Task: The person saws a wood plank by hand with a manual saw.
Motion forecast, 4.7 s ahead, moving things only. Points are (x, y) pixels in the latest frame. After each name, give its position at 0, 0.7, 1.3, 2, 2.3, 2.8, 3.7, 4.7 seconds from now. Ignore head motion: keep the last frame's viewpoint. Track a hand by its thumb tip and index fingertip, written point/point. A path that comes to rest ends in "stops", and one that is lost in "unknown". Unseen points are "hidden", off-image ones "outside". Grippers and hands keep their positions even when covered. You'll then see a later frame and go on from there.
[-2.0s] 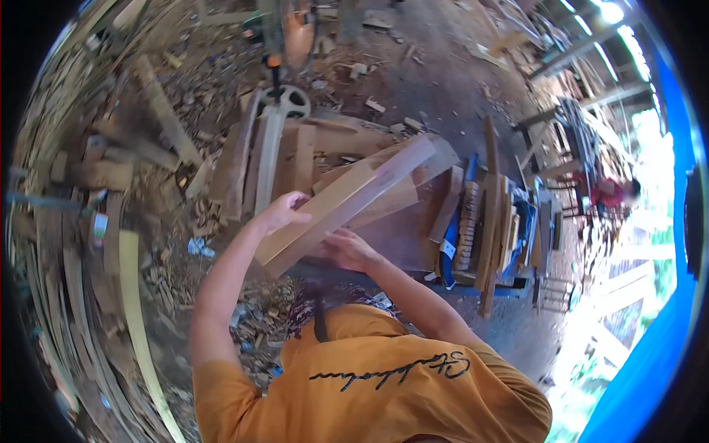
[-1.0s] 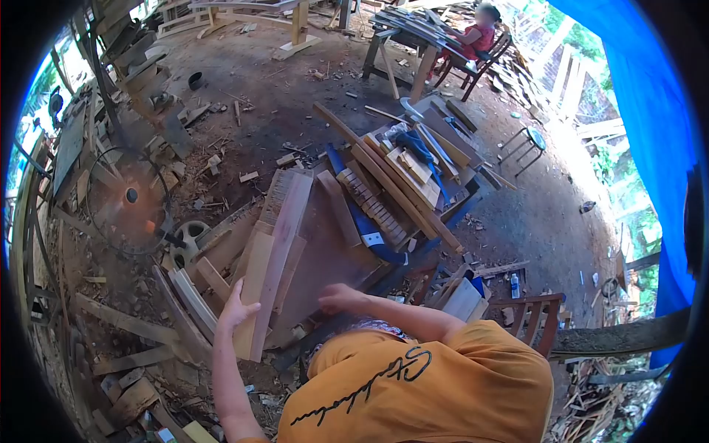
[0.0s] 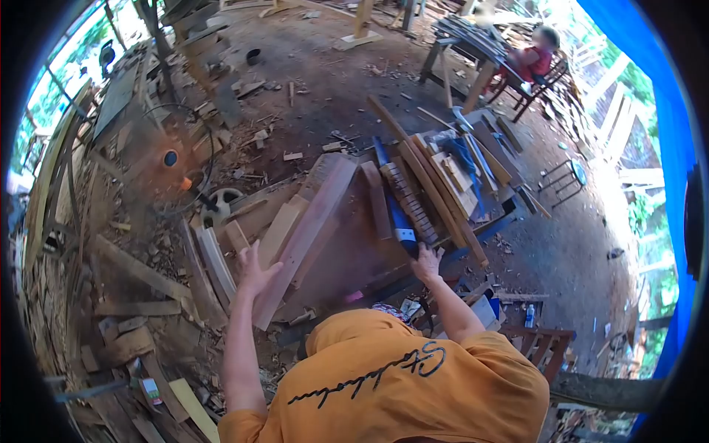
long reddish wooden plank: (304, 239) (310, 231) (315, 218) (303, 231) (303, 231) (303, 231) (303, 231) (306, 242)
hand saw with black handle: (398, 214) (404, 197) (476, 209) (519, 153) (509, 135) (508, 149) hidden hidden
left hand: (279, 267)/(255, 241) (293, 270)/(261, 235) (298, 244)/(273, 222) (471, 235)/(463, 215) (508, 167)/(497, 151) (515, 173)/(497, 164) (246, 309)/(236, 314) (238, 299)/(240, 303)
right hand: (412, 260)/(419, 244) (416, 238)/(415, 244) (484, 250)/(473, 260) (526, 169)/(517, 177) (520, 149)/(513, 156) (515, 168)/(519, 174) (378, 192)/(374, 185) (303, 208)/(302, 199)

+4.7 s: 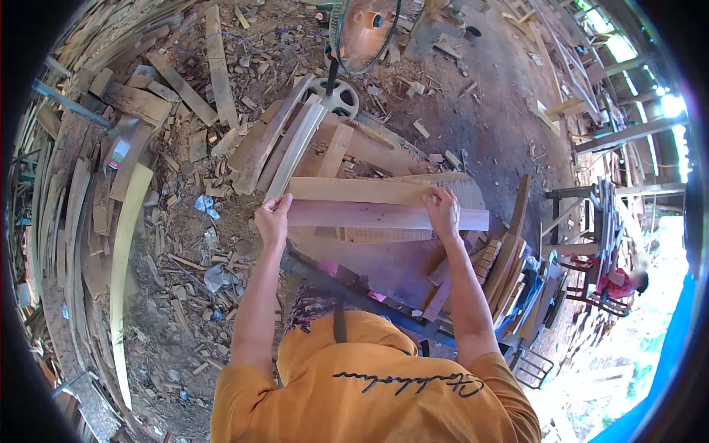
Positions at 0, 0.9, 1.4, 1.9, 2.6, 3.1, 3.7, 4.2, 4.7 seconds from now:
long reddish wooden plank: (388, 217) (387, 212) (389, 214) (392, 228) (399, 227) stops
narrow pale grey wood strip: (297, 153) (297, 153) (297, 155) (298, 150) (375, 215) (365, 211) (363, 212) (365, 213) (368, 212)
left hand: (291, 196)/(285, 198) (288, 194)/(285, 198) (277, 169)/(273, 165) (283, 167)/(272, 158) (353, 226)/(360, 206) (351, 223)/(358, 202) (303, 222)/(303, 223) (295, 224)/(294, 223) (296, 224)/(295, 224)
right hand: (425, 199)/(431, 191) (453, 221)/(452, 224) (453, 229)/(445, 230) (456, 225)/(450, 224) (443, 236)/(438, 243) (434, 209)/(438, 209) (431, 202)/(436, 209) (452, 221)/(454, 216) (436, 231)/(440, 218)

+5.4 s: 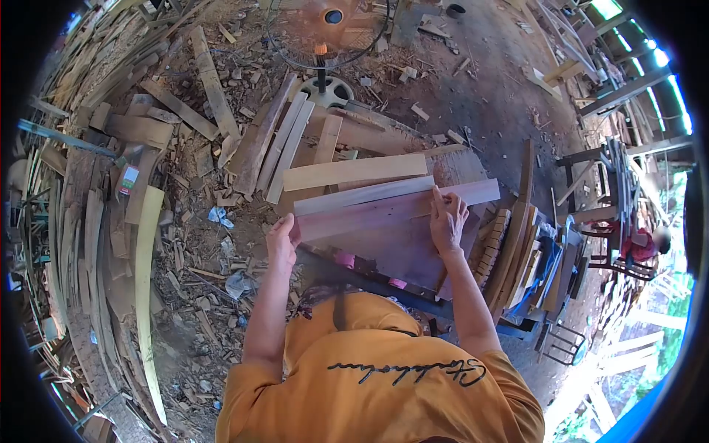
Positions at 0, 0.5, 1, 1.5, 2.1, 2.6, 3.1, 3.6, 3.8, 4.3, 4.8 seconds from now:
long reddish wooden plank: (399, 209) (402, 208) (407, 210) (413, 206) (412, 204) (401, 207) (392, 210) (395, 212) (395, 211) (396, 208) (401, 208)
left hand: (291, 216)/(291, 218) (300, 223)/(293, 217) (300, 223)/(293, 217) (320, 223)/(305, 205) (363, 227)/(367, 204) (365, 225)/(366, 202) (369, 224)/(366, 203) (376, 223)/(373, 200) (379, 223)/(376, 204) (377, 227)/(375, 205) (379, 227)/(381, 202)
right hand: (434, 206)/(436, 187) (435, 206)/(437, 188) (417, 217)/(425, 194) (386, 225)/(395, 200) stops

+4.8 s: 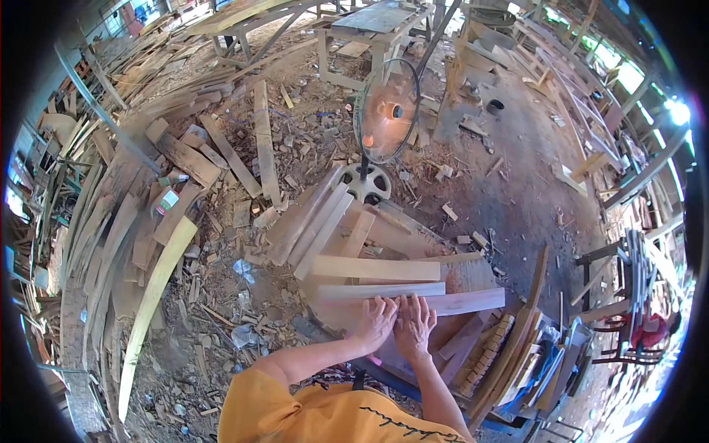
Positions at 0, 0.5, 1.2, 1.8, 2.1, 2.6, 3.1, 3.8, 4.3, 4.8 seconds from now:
light tan wooden plank: (374, 269) (374, 269) (374, 269) (377, 269) (355, 232) (342, 242) (351, 243) (350, 244) (345, 247) (354, 248)
left hand: (388, 321)/(394, 300) (388, 322)/(396, 299) (391, 328)/(397, 300) (376, 281)/(375, 255) (355, 249)/(349, 231) (348, 260)/(328, 240) (354, 262)/(339, 233) (351, 254)/(347, 235) (346, 255)/(341, 237) (357, 257)/(350, 238)

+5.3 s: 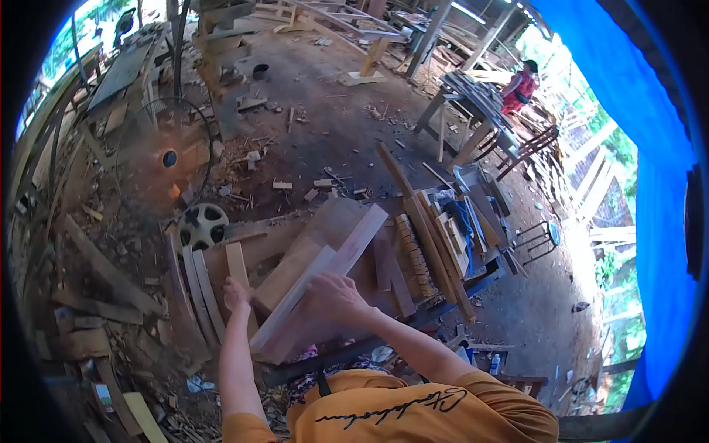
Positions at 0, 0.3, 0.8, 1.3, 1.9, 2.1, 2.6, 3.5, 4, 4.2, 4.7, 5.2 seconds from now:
long reddish wooden plank: (326, 282) (331, 281) (336, 274) (332, 273) (332, 271) (331, 266) (333, 263) (310, 282) (307, 286) (304, 288) (301, 290) (311, 284)
narrow pale grey wood strip: (294, 297) (295, 297) (296, 295) (297, 296) (290, 279) (292, 273) (295, 268) (288, 290) (286, 293) (285, 293) (285, 296) (290, 292)
left hand: (252, 288)/(231, 281) (249, 283)/(227, 274) (309, 304)/(302, 286) (320, 316)/(307, 294) (304, 308)/(297, 282) (303, 303)/(297, 278) (305, 285)/(295, 271) (307, 296)/(295, 281) (301, 293)/(293, 281) (300, 294)/(291, 282) (232, 338)/(227, 337) (241, 334)/(236, 332)
right hand: (321, 305)/(310, 284) (321, 307)/(311, 285) (322, 304)/(311, 285) (324, 309)/(311, 287) (346, 276)/(340, 248) (345, 271)/(340, 246) (324, 243)/(327, 237) (337, 276)/(327, 255) (334, 273)/(322, 258) (333, 273)/(321, 257) (357, 259)/(365, 250) (360, 252)/(357, 256)

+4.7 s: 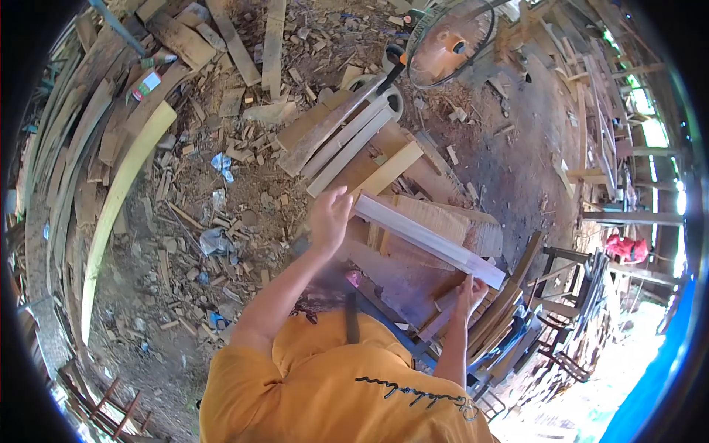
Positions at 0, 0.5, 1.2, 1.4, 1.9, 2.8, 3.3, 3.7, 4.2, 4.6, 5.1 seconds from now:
long reddish wooden plank: (430, 243) (441, 250) (453, 254) (456, 256) (453, 252) (451, 254) (453, 258) (454, 260) (443, 258) (427, 244) (430, 244)
narrow pale grey wood strip: (414, 229) (422, 233) (428, 237) (429, 239) (423, 233) (423, 235) (427, 236) (428, 238) (422, 237) (412, 228) (413, 230)
left hand: (350, 198)/(343, 191) (359, 205)/(355, 198) (356, 206)/(349, 206) (358, 206)/(350, 206) (351, 201)/(343, 201) (356, 205)/(349, 198) (353, 204)/(348, 199) (353, 202)/(349, 196) (359, 214)/(351, 211) (360, 231)/(347, 221) (431, 271)/(430, 267)
right hand: (469, 275)/(475, 276) (469, 271)/(464, 271) (474, 268)/(474, 266) (472, 264)/(473, 262) (468, 262)/(470, 259) (468, 262)/(467, 259) (465, 262)/(466, 261) (468, 261)/(469, 261) (465, 257)/(466, 257) (469, 258)/(469, 256) (460, 294)/(459, 295)

